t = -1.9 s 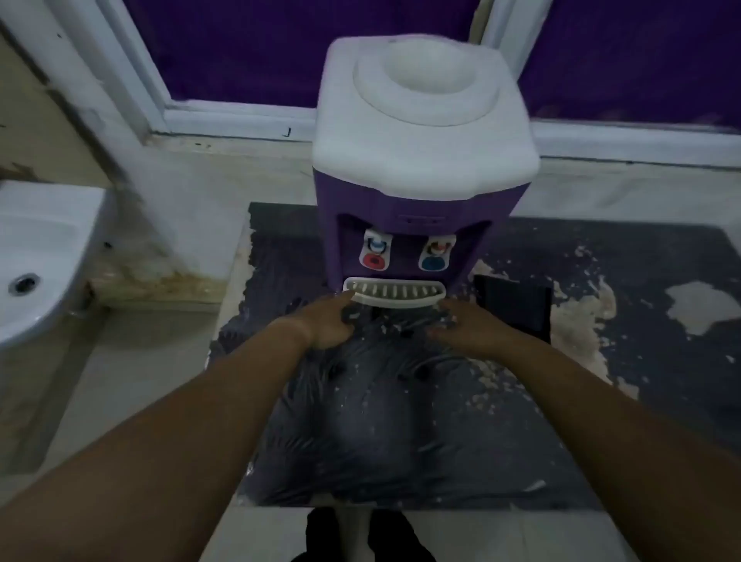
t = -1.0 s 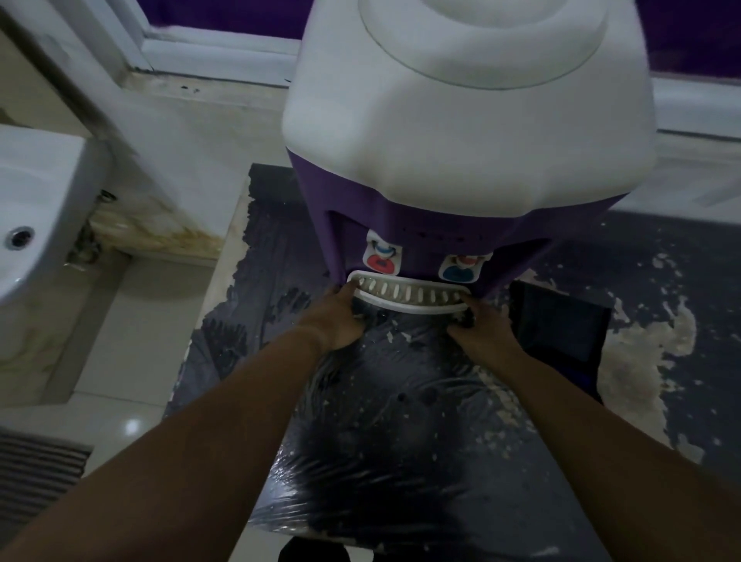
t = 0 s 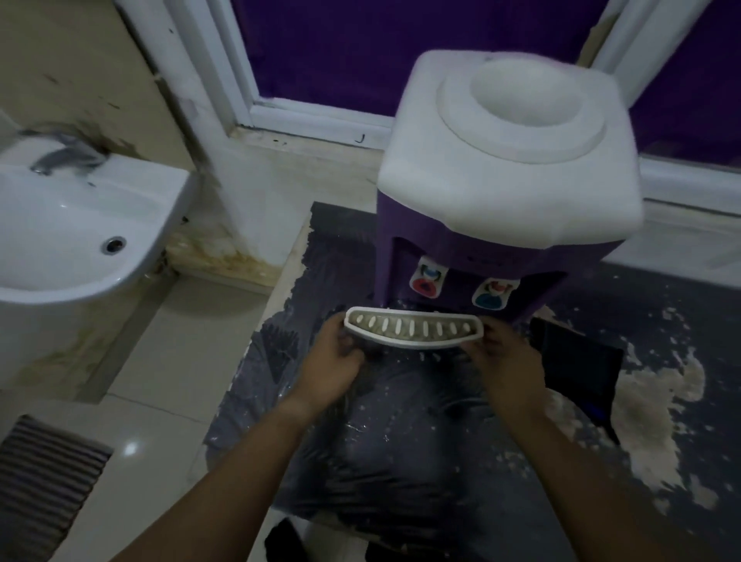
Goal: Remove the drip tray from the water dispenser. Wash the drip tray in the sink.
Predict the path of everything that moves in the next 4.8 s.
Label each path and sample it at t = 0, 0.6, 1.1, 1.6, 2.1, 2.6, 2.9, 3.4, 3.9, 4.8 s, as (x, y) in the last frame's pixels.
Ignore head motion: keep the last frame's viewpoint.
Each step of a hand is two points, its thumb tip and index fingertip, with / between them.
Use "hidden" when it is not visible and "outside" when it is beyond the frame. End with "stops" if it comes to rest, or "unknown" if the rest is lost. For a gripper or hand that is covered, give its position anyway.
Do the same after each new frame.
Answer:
white slotted drip tray: (413, 328) (139, 303) outside outside outside (31, 203) (36, 207) (42, 204) (38, 202) (32, 194)
left hand: (355, 354)/(361, 321) (47, 343)/(66, 288) outside outside outside outside/(3, 207) outside/(3, 216) outside/(12, 204) outside/(15, 199) outside/(19, 191)
right hand: (465, 342)/(469, 320) (232, 319)/(232, 295) outside (4, 184)/(9, 165) (53, 206)/(61, 194) (80, 216)/(93, 212) (85, 220)/(101, 218) (91, 214)/(107, 219) (90, 201)/(91, 223) (40, 220)/(78, 224)

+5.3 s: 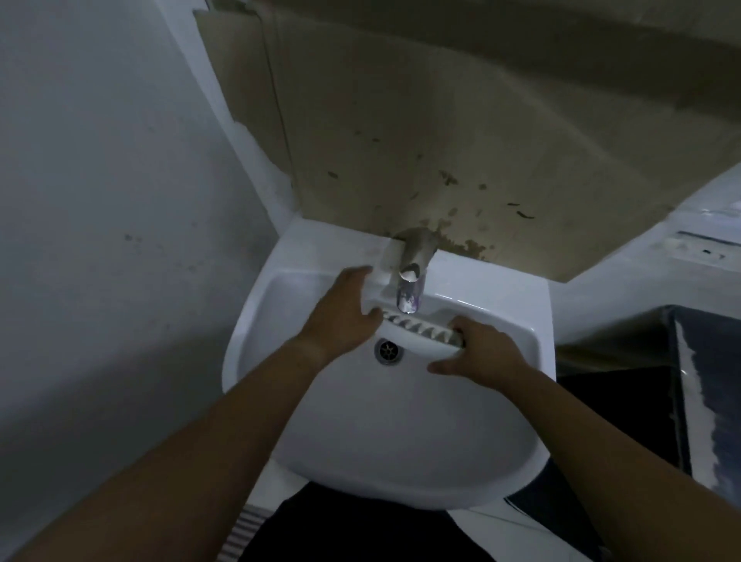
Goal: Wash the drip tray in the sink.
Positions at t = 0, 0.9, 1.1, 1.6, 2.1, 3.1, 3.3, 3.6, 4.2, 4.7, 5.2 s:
white slotted drip tray: (421, 334) (441, 342) (441, 342) (437, 335) (441, 338) (422, 340) (420, 338) (415, 333) (415, 336) (420, 338) (423, 333)
left hand: (380, 309)/(370, 269) (416, 275)/(431, 250) (415, 273)/(423, 253) (403, 275)/(396, 234) (397, 324)/(405, 326) (397, 330)/(399, 328) (395, 329)/(400, 324) (385, 321)/(390, 320) (380, 318)/(385, 317) (377, 326)/(386, 329) (372, 324)/(381, 322)
right hand: (427, 370)/(447, 337) (457, 379)/(459, 340) (455, 379)/(458, 339) (450, 373)/(454, 331) (458, 374)/(462, 336) (411, 357)/(393, 317) (408, 350)/(389, 316) (402, 347)/(381, 314) (406, 361)/(391, 322) (397, 351)/(380, 322) (399, 350)/(389, 329)

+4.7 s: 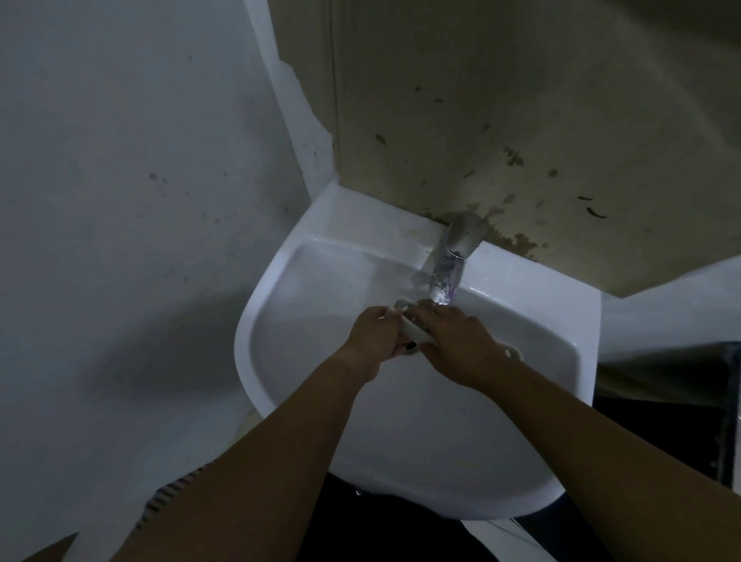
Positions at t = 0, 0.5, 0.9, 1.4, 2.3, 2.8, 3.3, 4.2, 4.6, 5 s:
white slotted drip tray: (447, 333) (451, 327) (438, 325) (431, 327) (422, 324) (415, 320) (407, 315) (405, 314) (405, 317) (392, 314)
left hand: (402, 312)/(411, 317) (397, 308)/(407, 308) (409, 310)/(412, 311) (403, 312)/(408, 313) (401, 308)/(406, 308) (409, 314)/(412, 313) (411, 323)/(418, 316) (410, 307)/(380, 307) (390, 338)/(401, 319) (384, 323)/(396, 308)
right hand: (420, 342)/(405, 308) (423, 341)/(414, 317) (413, 341)/(409, 318) (429, 354)/(424, 324) (429, 357)/(424, 320) (417, 348)/(423, 312) (431, 344)/(418, 321) (433, 342)/(424, 326) (427, 345)/(431, 335) (431, 347)/(418, 321)

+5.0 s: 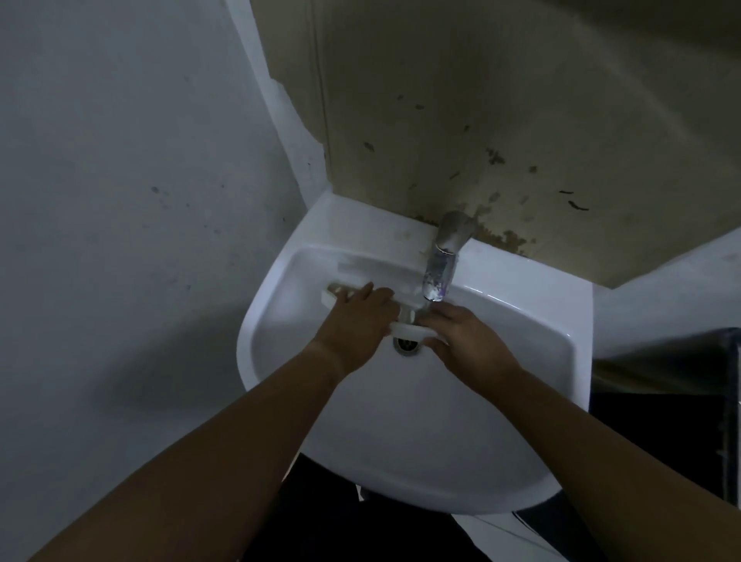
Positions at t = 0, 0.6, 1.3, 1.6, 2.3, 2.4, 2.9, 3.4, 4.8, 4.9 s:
white slotted drip tray: (389, 314) (386, 317) (394, 315) (405, 319) (415, 325) (414, 325) (421, 321) (403, 314) (378, 313) (383, 315)
left hand: (381, 323)/(392, 309) (376, 329)/(400, 309) (384, 328)/(411, 309) (400, 331)/(422, 319) (391, 332)/(415, 313) (391, 335)/(414, 312) (403, 335)/(414, 316) (373, 326)/(394, 309) (334, 329)/(334, 310) (337, 327)/(336, 314)
right hand: (428, 345)/(414, 320) (428, 338)/(422, 318) (429, 349)/(445, 312) (441, 350)/(447, 317) (436, 347)/(435, 319) (437, 347)/(437, 317) (430, 353)/(430, 328) (429, 346)/(412, 311) (415, 331)/(418, 310) (417, 336)/(420, 311)

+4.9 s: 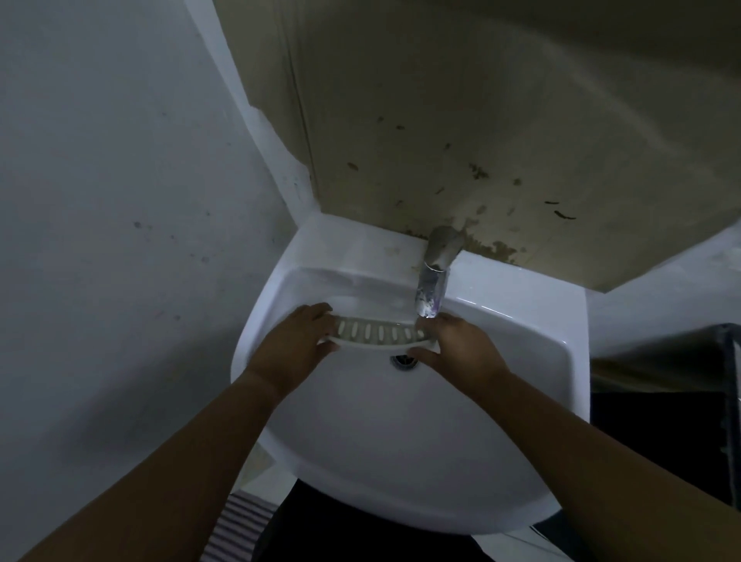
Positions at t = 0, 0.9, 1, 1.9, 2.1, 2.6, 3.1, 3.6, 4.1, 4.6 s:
white slotted drip tray: (377, 333) (419, 336) (418, 336) (399, 335) (415, 340) (420, 324) (387, 330) (427, 339) (423, 333) (388, 337)
left hand: (332, 348)/(330, 334) (381, 344)/(391, 322) (382, 340)/(390, 322) (369, 317)/(362, 315) (383, 327)/(384, 325) (372, 313)/(375, 303) (329, 316)/(344, 324) (377, 330)/(382, 319) (360, 320)/(376, 319) (332, 321)/(348, 330)
right hand: (412, 352)/(415, 326) (446, 376)/(429, 331) (445, 374)/(426, 330) (427, 335)/(422, 319) (427, 347)/(423, 324) (433, 373)/(422, 314) (424, 359)/(436, 310) (468, 366)/(481, 331) (417, 380)/(392, 335) (441, 369)/(435, 339)

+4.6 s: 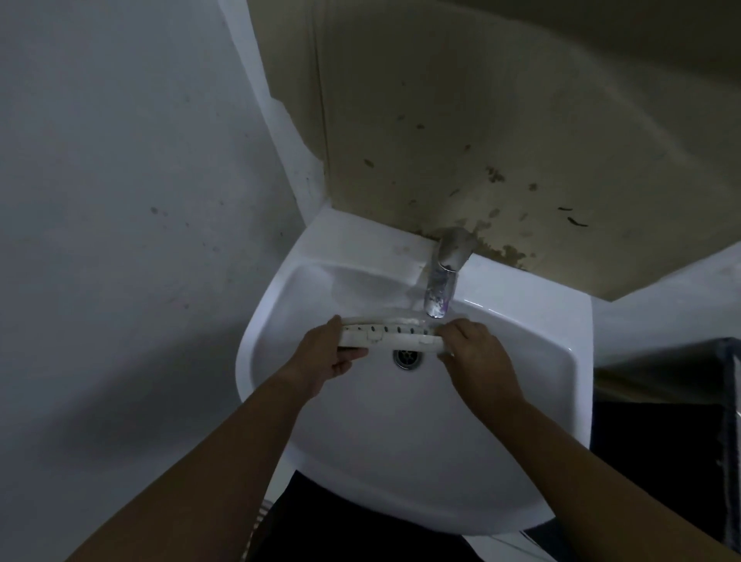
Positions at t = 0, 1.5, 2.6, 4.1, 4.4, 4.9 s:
white slotted drip tray: (394, 336) (454, 336) (430, 335) (426, 331) (440, 330) (422, 329)
left hand: (338, 317)/(354, 327) (396, 310)/(407, 306) (378, 318)/(381, 319) (403, 324)/(390, 312) (416, 332)/(406, 292) (386, 333)/(389, 317)
right hand: (445, 370)/(441, 340) (485, 356)/(494, 325) (482, 334)/(494, 335) (444, 375)/(437, 343) (454, 362)/(436, 329) (438, 355)/(435, 322)

